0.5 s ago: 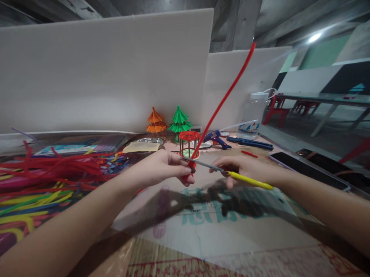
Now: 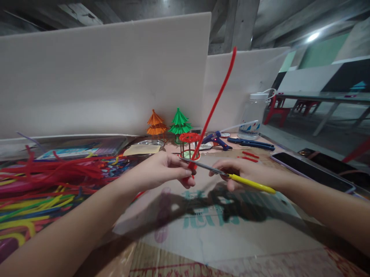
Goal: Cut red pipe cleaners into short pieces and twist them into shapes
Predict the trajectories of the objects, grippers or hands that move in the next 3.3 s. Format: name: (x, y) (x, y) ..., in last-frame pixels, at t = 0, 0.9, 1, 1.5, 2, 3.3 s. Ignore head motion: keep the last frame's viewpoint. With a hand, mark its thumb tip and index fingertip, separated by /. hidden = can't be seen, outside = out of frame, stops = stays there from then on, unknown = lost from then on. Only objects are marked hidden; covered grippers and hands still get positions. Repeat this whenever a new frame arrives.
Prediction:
long red pipe cleaner: (214, 107) (209, 120) (209, 117) (198, 139) (215, 154) (215, 154)
scissors with yellow and red handles: (230, 176) (230, 178) (229, 178) (227, 180) (222, 173) (207, 199)
left hand: (192, 174)/(195, 179) (192, 175)/(194, 180) (192, 175)/(194, 180) (191, 172)/(192, 180) (186, 169)/(186, 178) (201, 181)/(201, 183)
right hand: (221, 189)/(213, 178) (221, 188)/(211, 179) (221, 186)/(210, 178) (216, 191)/(211, 183) (210, 183)/(209, 178) (248, 153)/(248, 157)

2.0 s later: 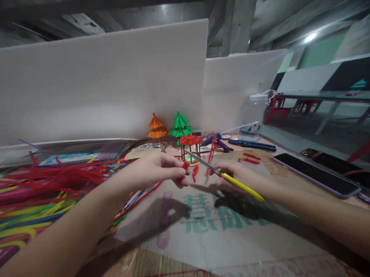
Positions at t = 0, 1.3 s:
scissors with yellow and red handles: (223, 175) (209, 202)
left hand: (187, 172)/(187, 181) (202, 184)/(203, 186)
right hand: (212, 186)/(210, 181) (249, 154)/(250, 158)

